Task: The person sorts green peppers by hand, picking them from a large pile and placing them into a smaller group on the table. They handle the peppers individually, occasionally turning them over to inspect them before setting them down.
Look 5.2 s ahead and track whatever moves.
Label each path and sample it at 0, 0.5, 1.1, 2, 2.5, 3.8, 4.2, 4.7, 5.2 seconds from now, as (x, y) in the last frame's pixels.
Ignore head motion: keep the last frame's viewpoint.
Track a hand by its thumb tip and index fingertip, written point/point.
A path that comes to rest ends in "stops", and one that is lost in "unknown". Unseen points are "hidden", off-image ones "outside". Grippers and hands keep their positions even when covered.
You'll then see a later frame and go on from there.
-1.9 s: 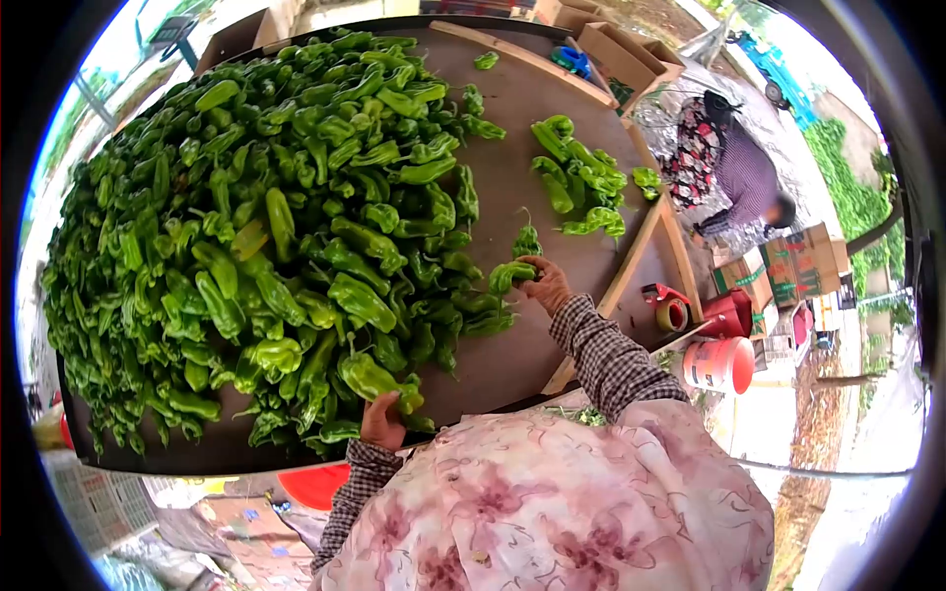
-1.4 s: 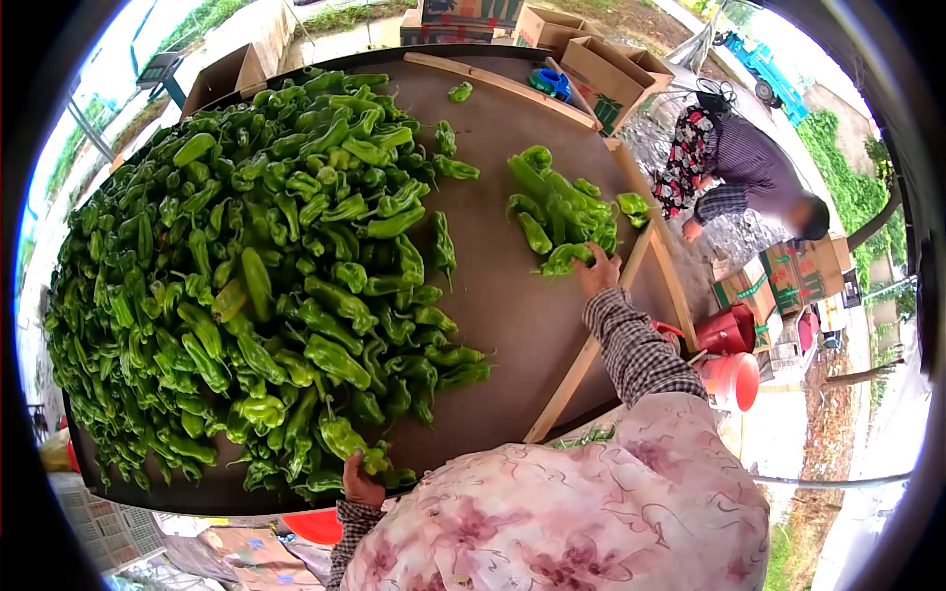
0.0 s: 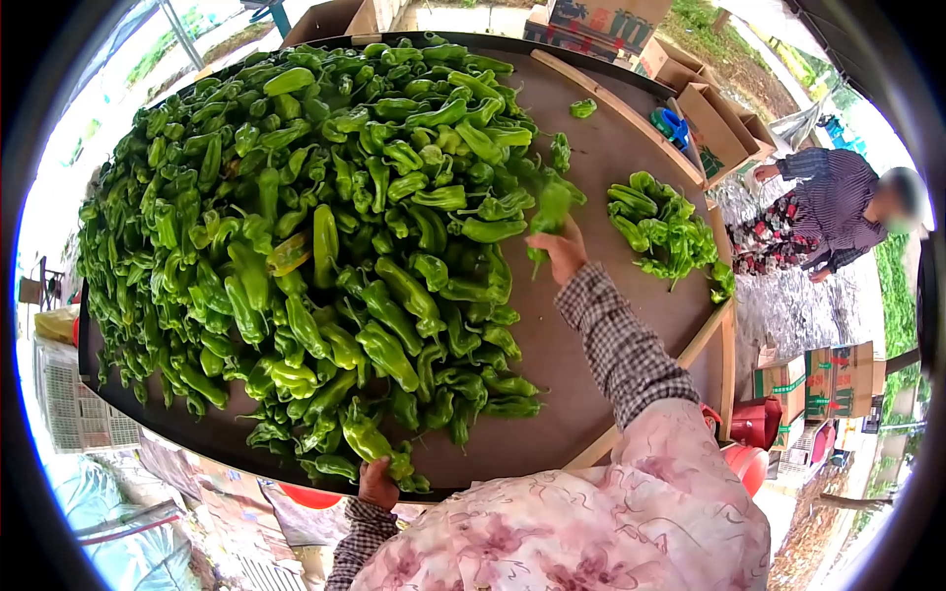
slender dark green pepper: (548, 214) (543, 255) hidden hidden hidden hidden hidden hidden hidden
handful of long green peppers: hidden hidden (508, 247) (563, 292) (633, 241) (600, 242) hidden hidden hidden
tapered green pepper: (568, 191) (568, 191) (568, 191) (568, 191) (568, 191) (568, 191) (553, 179) hidden hidden
right hand: (527, 237)/(532, 210) (548, 273)/(551, 236) (497, 263)/(514, 218) (566, 288)/(556, 269) (637, 251)/(654, 232) (595, 272)/(601, 244) (559, 196)/(571, 173) (555, 162)/(573, 149) (561, 180)/(572, 139)

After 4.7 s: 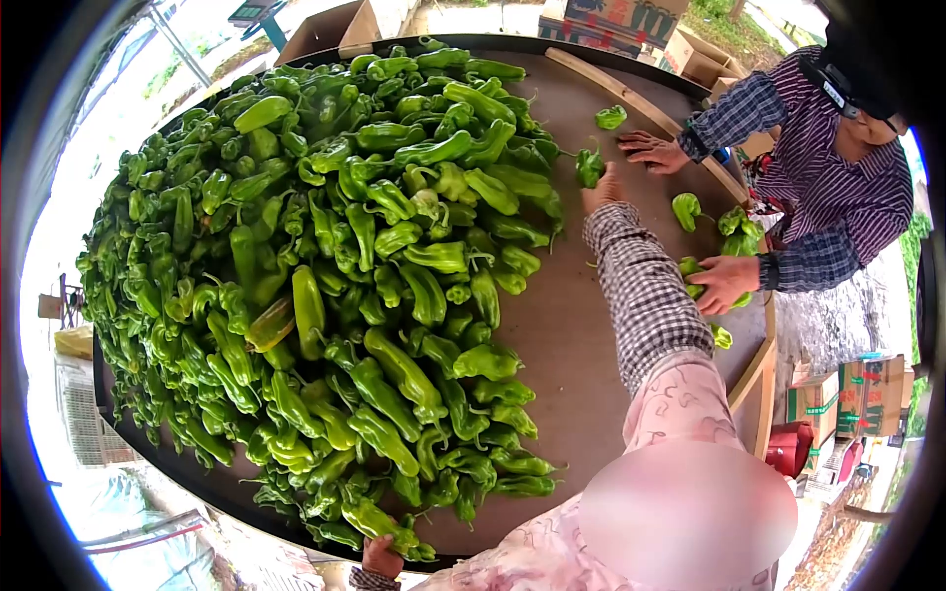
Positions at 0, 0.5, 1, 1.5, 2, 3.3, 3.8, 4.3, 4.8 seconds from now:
handful of light green peppers: (377, 523) (377, 521) (377, 520) (376, 519) (375, 518) (375, 517) (375, 517) (376, 517) (443, 514)
pair of green peppers: hidden (510, 186) (529, 234) (617, 329) hidden hidden hidden hidden hidden
short green pepper: hidden hidden hidden hidden (575, 295) (622, 273) (573, 311) (578, 345) (578, 345)
left hand: (391, 539)/(384, 524) (388, 535)/(388, 518) (389, 534)/(388, 517) (386, 533)/(389, 518) (386, 532)/(389, 516) (385, 532)/(390, 517) (388, 532)/(390, 514) (382, 529)/(388, 514) (451, 538)/(470, 499)
right hand: (580, 190)/(602, 173) (588, 219)/(600, 164) (536, 265)/(553, 235) (610, 356)/(614, 341) (568, 325)/(596, 300) (611, 292)/(624, 275) (562, 341)/(578, 325) (583, 406)/(581, 382) (551, 456)/(553, 446)

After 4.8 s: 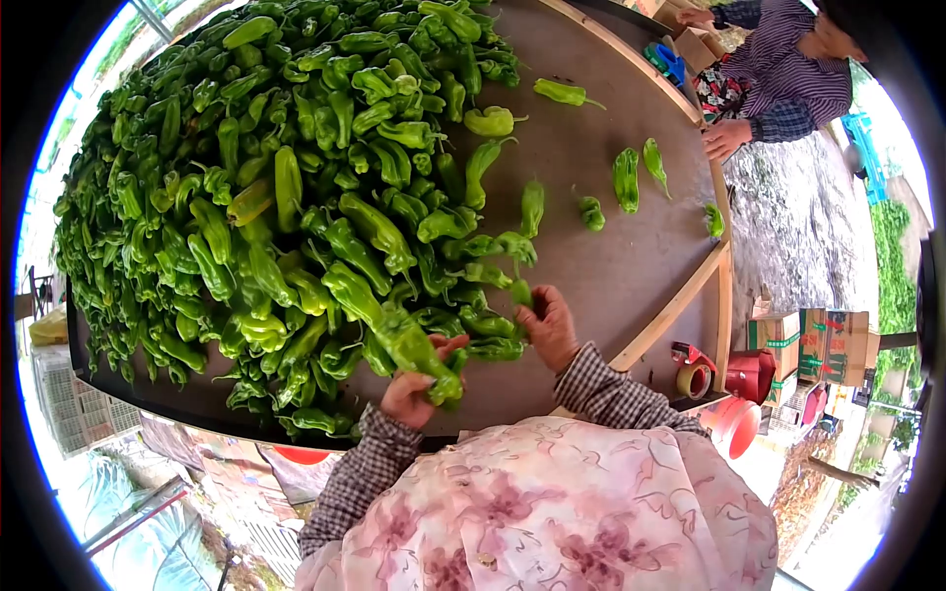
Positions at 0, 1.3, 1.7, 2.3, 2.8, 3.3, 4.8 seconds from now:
handful of light green peppers: (415, 355) (351, 412) stops
short green pepper: (532, 207) (577, 216) (635, 163) hidden hidden hidden hidden
straight light green pepper: (560, 92) (560, 92) (560, 92) (553, 89) (630, 118) (630, 118) hidden
stubby pale green pepper: (491, 121) (491, 121) (491, 121) (491, 121) (479, 118) hidden (608, 146)
long curved green pepper: (477, 171) (477, 171) (477, 171) (477, 171) (477, 171) (528, 140) (605, 119)
left hand: (425, 381)/(441, 340) (349, 426)/(361, 395) stops
right hand: (517, 308)/(519, 298) (574, 228)/(582, 208) (618, 172)/(635, 160) (571, 92)/(570, 86) (500, 152)/(477, 123) (548, 156)/(557, 139) (622, 137)/(623, 132)

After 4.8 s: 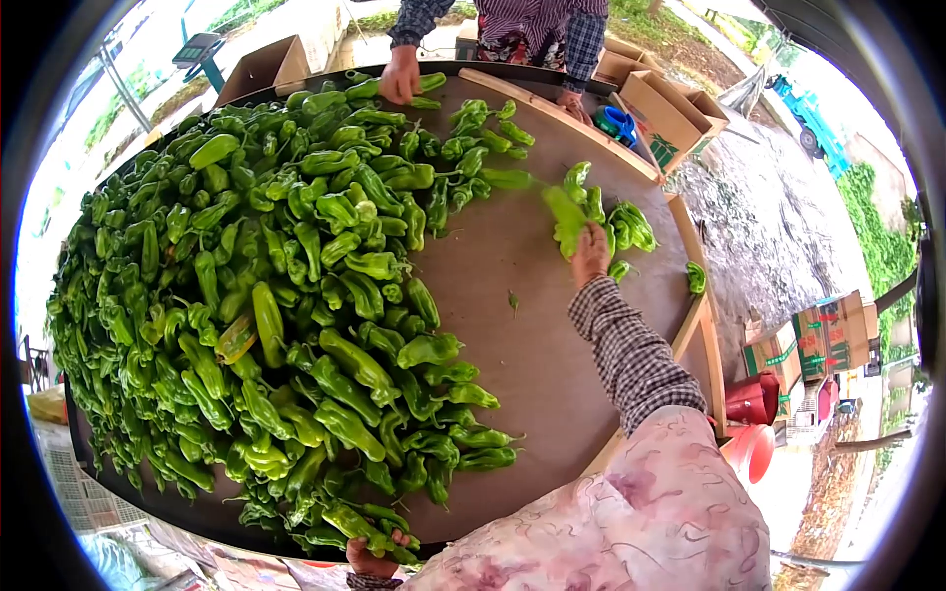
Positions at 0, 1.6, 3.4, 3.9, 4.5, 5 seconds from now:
long curved green pepper: (563, 210) (594, 247) stops
handful of smooth green peppers: hidden hidden (385, 170) (450, 223) (496, 336) (523, 329)
right hand: (582, 226)/(584, 218) (450, 216)/(436, 196) (399, 178)/(401, 151) (450, 232)/(462, 226) (508, 362)/(519, 326) (535, 339)/(528, 343)

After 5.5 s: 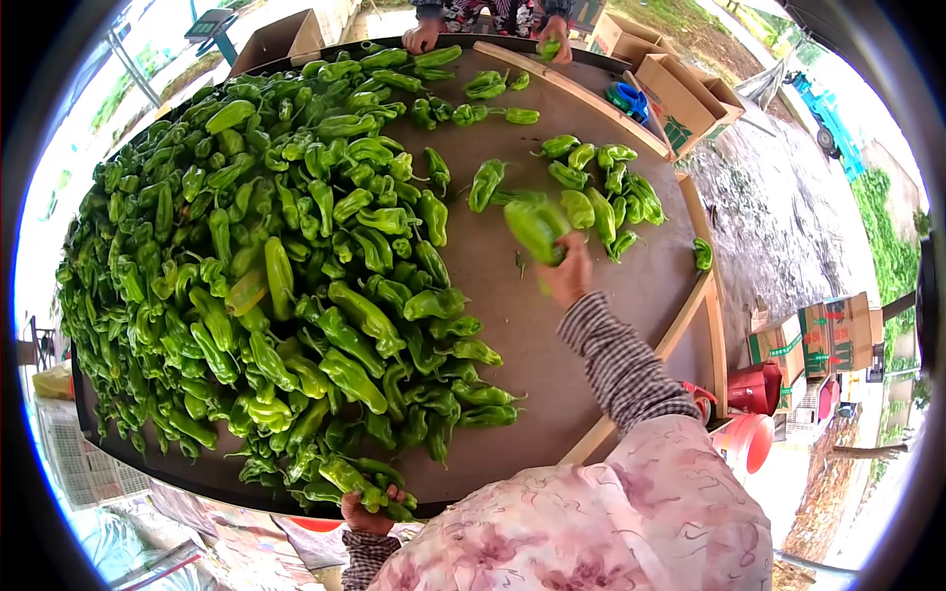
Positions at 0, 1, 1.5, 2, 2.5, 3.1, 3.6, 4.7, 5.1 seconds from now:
handful of smooth green peppers: (537, 228) (553, 165) hidden hidden hidden hidden hidden hidden hidden
handful of small green peppers: hidden (438, 170) (428, 168) (428, 175) (501, 216) (479, 252) (624, 166) hidden hidden
handful of wrinkled green peppers: hidden hidden hidden hidden hidden hidden hidden (409, 210) (483, 254)
right hand: (536, 263)/(557, 243) (532, 191)/(532, 163) (432, 177)/(447, 159) (417, 184)/(424, 171) (485, 226)/(495, 206) (475, 262)/(494, 224) (611, 174)/(641, 159) (410, 237)/(419, 207) (500, 258)/(493, 249)

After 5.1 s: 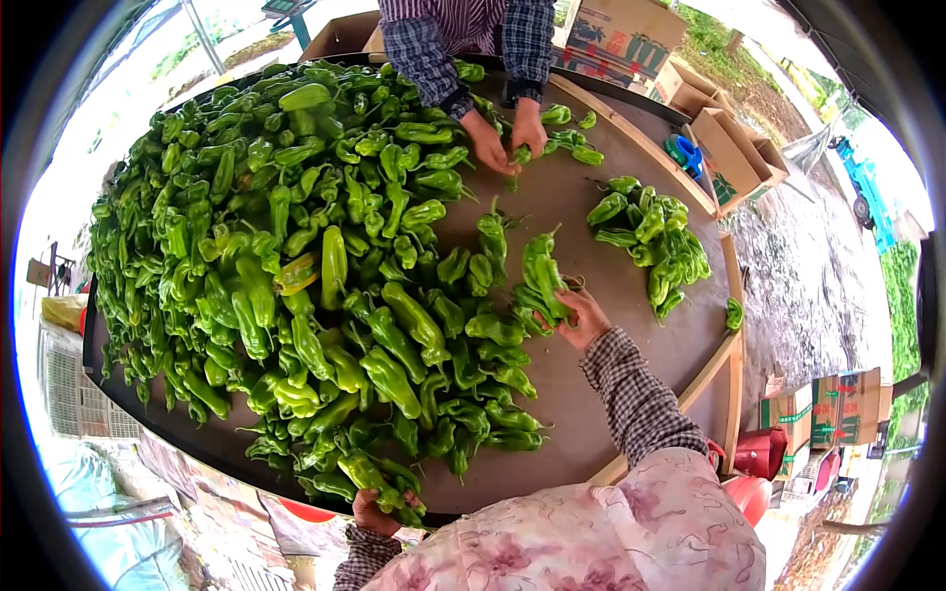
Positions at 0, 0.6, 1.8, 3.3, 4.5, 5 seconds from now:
handful of wrinkled green peppers: (541, 284) (593, 316) (601, 241) (589, 314) (661, 335) (696, 305)
right hand: (558, 290)/(551, 280) (622, 316)/(615, 310) (585, 257)/(617, 236) (594, 319)/(603, 300) (666, 327)/(657, 321) (703, 296)/(702, 299)

